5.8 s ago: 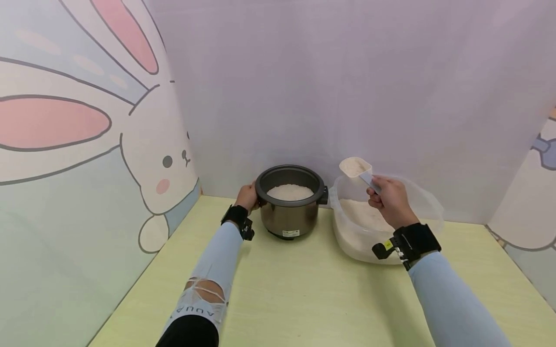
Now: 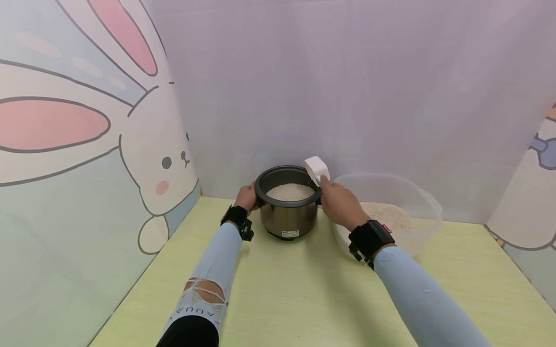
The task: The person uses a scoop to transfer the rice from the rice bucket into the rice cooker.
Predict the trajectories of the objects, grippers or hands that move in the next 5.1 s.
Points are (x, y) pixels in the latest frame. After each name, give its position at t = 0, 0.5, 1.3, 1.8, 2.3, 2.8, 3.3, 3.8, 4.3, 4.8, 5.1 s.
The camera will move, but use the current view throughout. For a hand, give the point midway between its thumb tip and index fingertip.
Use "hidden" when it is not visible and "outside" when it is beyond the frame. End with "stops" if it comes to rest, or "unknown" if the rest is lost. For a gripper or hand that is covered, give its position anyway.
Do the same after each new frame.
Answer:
white plastic rice scoop: (317, 170) (320, 169) (364, 177) (372, 201) (368, 211) (363, 215) (359, 214) (355, 213) (352, 212) (352, 206) (353, 204)
right hand: (327, 185) (331, 182) (370, 188) (377, 212) (378, 221) (375, 218) (372, 219) (366, 219) (364, 213) (367, 205) (369, 203)

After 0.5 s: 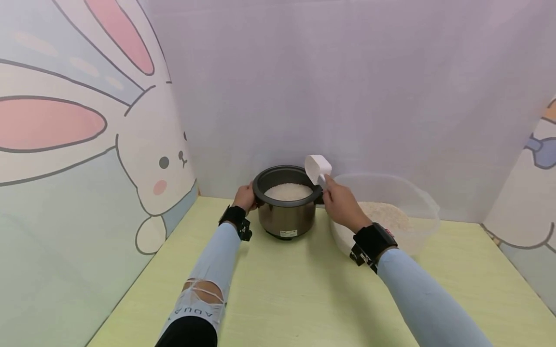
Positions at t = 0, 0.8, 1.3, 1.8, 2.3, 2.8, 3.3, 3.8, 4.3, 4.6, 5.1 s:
white plastic rice scoop: (318, 169) (361, 177) (370, 200) (366, 211) (361, 214) (357, 214) (353, 213) (350, 211) (350, 206) (351, 203) (354, 195)
right hand: (329, 182) (368, 187) (374, 211) (376, 220) (373, 217) (370, 218) (364, 219) (362, 212) (365, 204) (366, 202) (373, 197)

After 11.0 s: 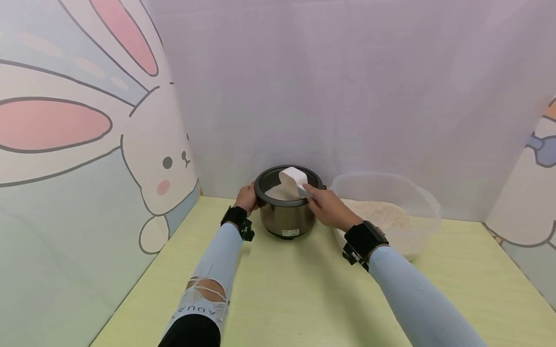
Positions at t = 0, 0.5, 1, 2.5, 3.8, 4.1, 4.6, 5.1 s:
white plastic rice scoop: (294, 180) (302, 177) (303, 178) (346, 174) (369, 215) (367, 215) (362, 215) (357, 217)
right hand: (309, 191) (317, 191) (318, 193) (356, 190) (379, 220) (380, 218) (374, 221) (366, 222)

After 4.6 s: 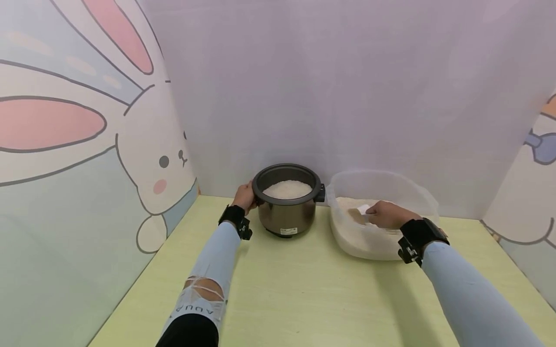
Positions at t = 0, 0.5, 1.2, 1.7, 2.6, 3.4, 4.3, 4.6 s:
white plastic rice scoop: (360, 214) (355, 216) (353, 212) (352, 210) (351, 201) (358, 189) (347, 165) (330, 159)
right hand: (372, 220) (364, 221) (363, 215) (365, 209) (370, 201) (379, 191) (366, 171) (350, 165)

